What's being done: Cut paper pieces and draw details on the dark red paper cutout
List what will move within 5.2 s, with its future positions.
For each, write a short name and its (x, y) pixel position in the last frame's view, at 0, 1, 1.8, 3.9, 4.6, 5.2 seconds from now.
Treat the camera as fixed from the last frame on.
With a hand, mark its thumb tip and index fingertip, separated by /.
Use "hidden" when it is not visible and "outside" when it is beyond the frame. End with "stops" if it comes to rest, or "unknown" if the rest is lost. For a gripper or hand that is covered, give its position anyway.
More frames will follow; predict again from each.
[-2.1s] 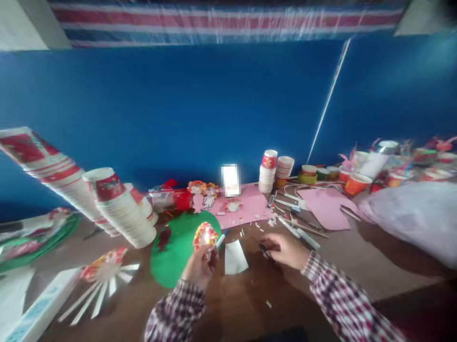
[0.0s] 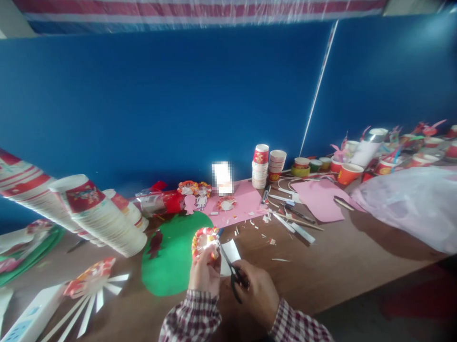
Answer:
red and yellow patterned paper cutout: (206, 244) (207, 244) (211, 243) hidden (219, 219) (226, 227)
black-handled scissors: (233, 271) (235, 274) (237, 276) (250, 276) (262, 260) (262, 260)
right hand: (238, 281)/(231, 270) (233, 280)/(230, 277) (233, 282)/(231, 274) (248, 280)/(246, 265) (241, 242)/(243, 238) (231, 234)/(231, 235)

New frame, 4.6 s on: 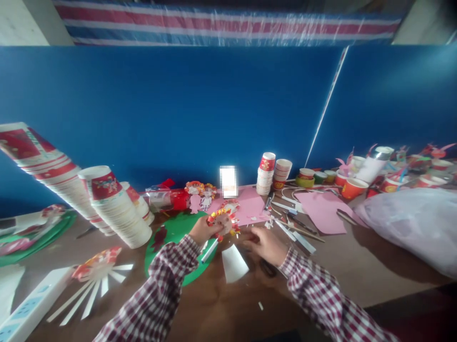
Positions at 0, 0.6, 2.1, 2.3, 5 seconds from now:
red and yellow patterned paper cutout: (224, 219) (230, 228) (236, 229) (241, 229) (235, 233)
left hand: (227, 228)/(225, 221) (232, 228)/(230, 228) (235, 229)/(233, 221) (217, 229)/(217, 219) (244, 267)/(238, 268)
right hand: (244, 244)/(246, 240) (235, 235)/(234, 236) (239, 235)/(238, 232) (244, 232)/(242, 229) (242, 238)/(242, 235)

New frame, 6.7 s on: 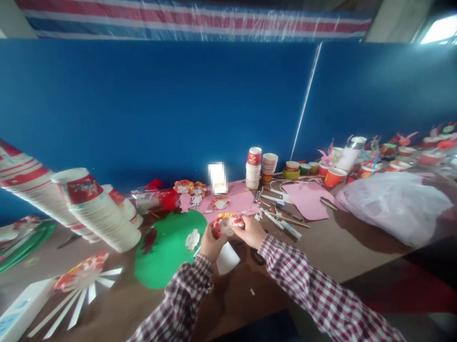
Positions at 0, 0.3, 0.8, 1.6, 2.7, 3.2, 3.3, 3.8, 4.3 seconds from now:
red and yellow patterned paper cutout: (227, 225) (217, 226) (205, 225) (201, 222) (208, 224) (206, 230) (206, 230) (199, 229) (199, 230)
left hand: (232, 232)/(221, 222) (223, 234)/(216, 228) (209, 229)/(203, 233) (206, 226)/(198, 234) unknown
right hand: (235, 227)/(236, 226) (223, 231)/(224, 227) (219, 246)/(219, 236) (206, 235)/(207, 231) (212, 234)/(213, 236) (214, 231)/(218, 236) (214, 230)/(218, 236) (228, 230)/(228, 231) (256, 244)/(256, 239)

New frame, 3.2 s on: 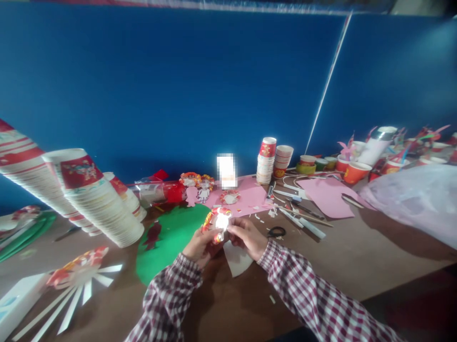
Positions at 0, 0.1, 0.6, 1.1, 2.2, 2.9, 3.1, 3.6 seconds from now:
red and yellow patterned paper cutout: (217, 224) (218, 224) (208, 223) (208, 224) (205, 221) (208, 222) stops
black-handled scissors: (272, 233) (272, 233) (270, 238) (268, 242) (235, 232) (234, 241) stops
left hand: (224, 228)/(224, 224) (223, 229)/(221, 225) (215, 225)/(213, 219) (216, 227)/(211, 223) (211, 224)/(207, 221) (216, 224)/(212, 214) (217, 225)/(214, 216) (219, 226)/(217, 220)
right hand: (226, 226)/(231, 232) (227, 225)/(231, 232) (242, 224)/(242, 227) (273, 243)/(273, 237) (229, 243)/(229, 226) (227, 248)/(219, 241) stops

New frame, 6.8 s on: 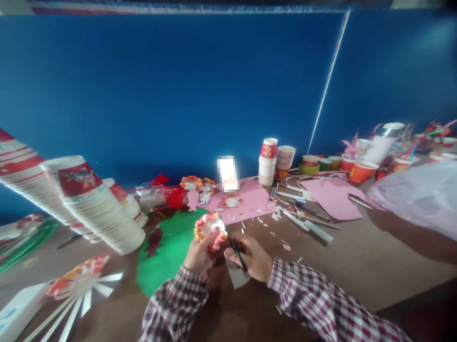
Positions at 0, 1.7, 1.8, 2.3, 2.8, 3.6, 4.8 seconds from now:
red and yellow patterned paper cutout: (211, 231) (211, 235) (211, 235) (210, 234) (211, 234) (215, 235) (221, 240)
black-handled scissors: (236, 252) (239, 250) (239, 250) (237, 250) (238, 249) (238, 249) (241, 235)
right hand: (226, 253)/(226, 253) (229, 253)/(230, 254) (228, 254)/(231, 255) (227, 253)/(234, 258) (226, 254)/(231, 256) (226, 250)/(232, 254) (231, 251)/(232, 236)

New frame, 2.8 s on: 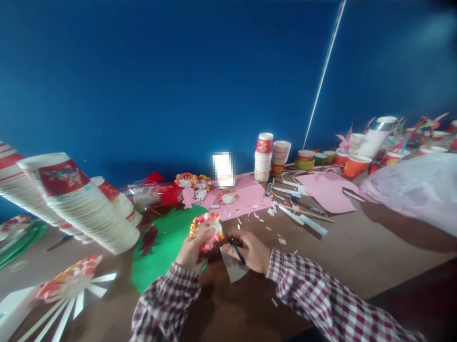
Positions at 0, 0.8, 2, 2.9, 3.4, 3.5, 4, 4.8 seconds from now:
red and yellow patterned paper cutout: (206, 231) (210, 232) (216, 236) (224, 219) stops
black-handled scissors: (233, 245) (233, 244) (236, 231) (242, 226) stops
left hand: (216, 229)/(212, 229) (219, 229)/(217, 226) (217, 228)/(217, 225) (227, 233)/(222, 218) (212, 225)/(219, 220) (210, 225)/(217, 219) (216, 232)/(220, 219) (222, 231)/(221, 220)
right hand: (221, 250)/(227, 252) (221, 246)/(227, 250) (226, 247)/(227, 232) (229, 234)/(231, 223) stops

